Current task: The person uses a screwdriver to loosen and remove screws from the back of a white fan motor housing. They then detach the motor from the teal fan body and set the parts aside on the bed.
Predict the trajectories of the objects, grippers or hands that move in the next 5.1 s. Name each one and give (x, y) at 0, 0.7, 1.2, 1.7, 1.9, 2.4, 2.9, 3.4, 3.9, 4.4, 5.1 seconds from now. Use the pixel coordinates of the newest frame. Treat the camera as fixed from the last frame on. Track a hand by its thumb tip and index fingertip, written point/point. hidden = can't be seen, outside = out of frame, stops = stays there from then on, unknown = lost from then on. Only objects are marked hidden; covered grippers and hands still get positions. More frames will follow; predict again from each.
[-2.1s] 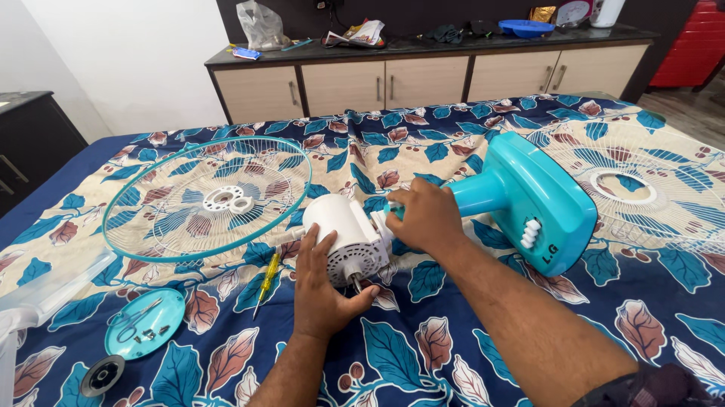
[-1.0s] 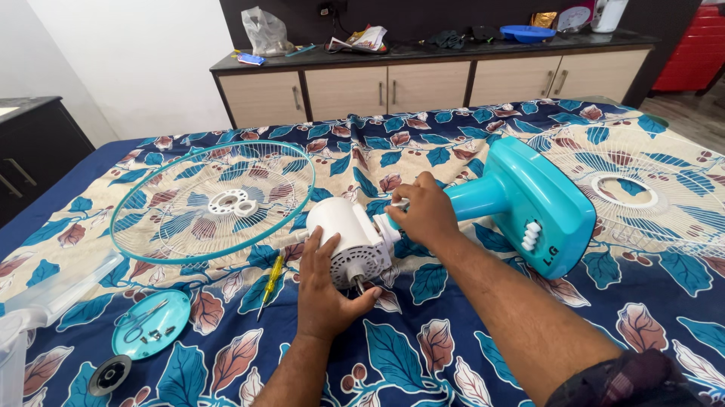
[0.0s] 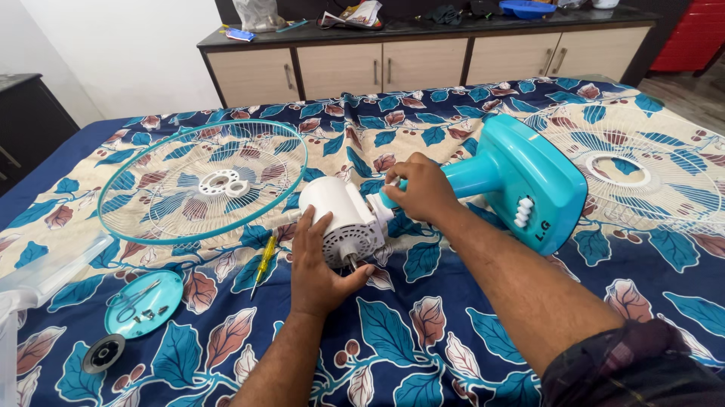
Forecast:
yellow screwdriver: (264, 263) (264, 263) (264, 263) (264, 263) (264, 263) (264, 263) (264, 263) (264, 263) (264, 263) (252, 233) (408, 243)
small white plastic knob: (393, 183) (392, 185) (392, 188) (394, 181) (393, 182) (399, 177) (360, 238) (253, 233) (228, 266) stops
left hand: (371, 269)/(328, 215) (370, 269)/(327, 216) (371, 271)/(328, 217) (370, 270)/(329, 216) (370, 270)/(329, 216) (369, 270)/(328, 217) (349, 248)/(341, 226) (255, 237)/(250, 226) (244, 266)/(226, 256) (251, 245)/(245, 242) (397, 266)/(392, 250)
right hand: (386, 192)/(389, 184) (388, 195)/(391, 180) (406, 184)/(388, 188) (394, 189)/(386, 172) (403, 189)/(388, 182) (400, 185)/(402, 165) (371, 240)/(374, 232) (394, 232)/(397, 233) (387, 245)/(396, 248) (388, 244)/(396, 248) (401, 240)/(397, 256)

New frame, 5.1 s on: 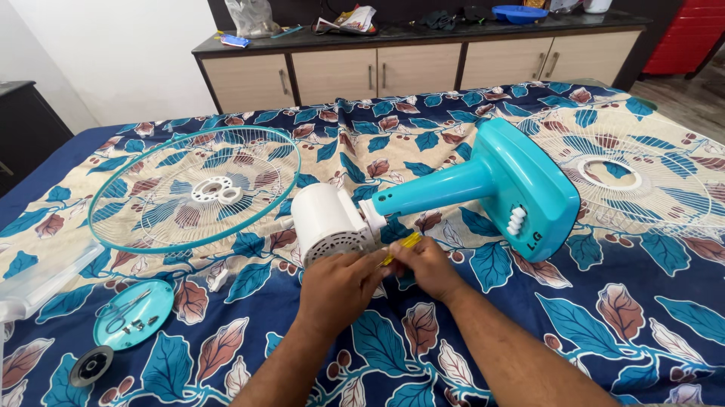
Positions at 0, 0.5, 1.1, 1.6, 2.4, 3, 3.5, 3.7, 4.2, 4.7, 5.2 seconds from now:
yellow screwdriver: (398, 251) (418, 227) (418, 177) (388, 165) (384, 165) (375, 168) (376, 165) (376, 166) (385, 165) (360, 168) (372, 152)
left hand: (388, 273)/(383, 258) (335, 249)/(299, 221) (333, 251)/(304, 218) stops
right hand: (393, 246)/(390, 263) (424, 219)/(412, 226) (408, 176)/(428, 153) (380, 170)/(394, 133) (371, 167)/(393, 144) (373, 161)/(378, 146) (367, 166)/(378, 143) (368, 164)/(374, 148) (379, 158)/(383, 153) (364, 149)/(372, 164) (363, 146)/(374, 149)

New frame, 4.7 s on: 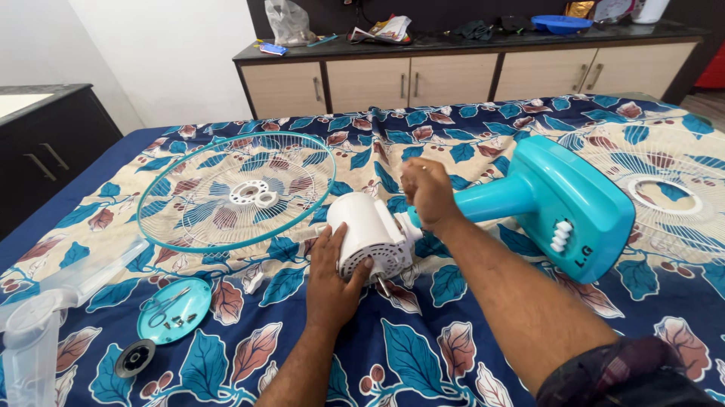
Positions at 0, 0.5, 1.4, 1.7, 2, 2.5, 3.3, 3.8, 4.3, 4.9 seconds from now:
teal fan body with white motor: (485, 202) (485, 202) (457, 213) (458, 212) (486, 202) (491, 204) (484, 180) (481, 216) (476, 236) (477, 229)
yellow screwdriver: (409, 187) (424, 172) (434, 188) (445, 193) (542, 196) hidden hidden hidden hidden hidden
left hand: (369, 262)/(342, 226) (370, 262)/(343, 227) (372, 261)/(345, 228) (369, 262)/(342, 227) (356, 256)/(328, 228) (384, 248)/(345, 230) (330, 251)/(304, 225) (293, 270)/(320, 276) (300, 281)/(310, 304) (418, 286)/(397, 268)
right hand: (406, 165)/(413, 180) (406, 162)/(417, 165) (437, 170)/(429, 170) (471, 167)/(462, 169) (517, 187)/(530, 191) (565, 239)/(609, 221) (559, 251)/(587, 229) (586, 254)/(606, 232) (579, 276)/(608, 246) (583, 269)/(614, 242)

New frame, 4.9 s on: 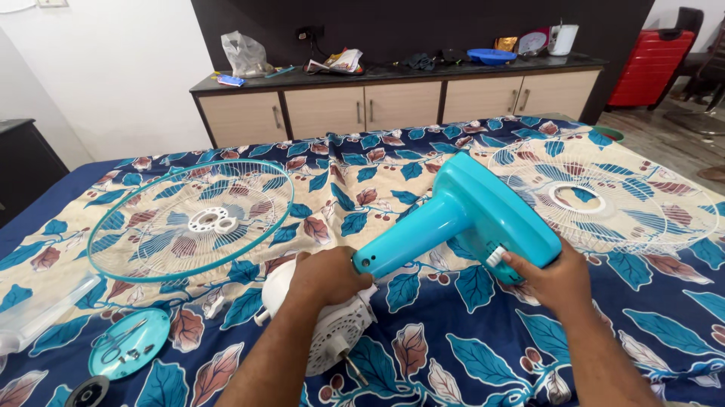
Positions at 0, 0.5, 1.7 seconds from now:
yellow screwdriver: hidden (438, 260) (385, 248)
right hand: (506, 256)/(530, 232) (436, 269)/(442, 241) (371, 255)/(385, 228)

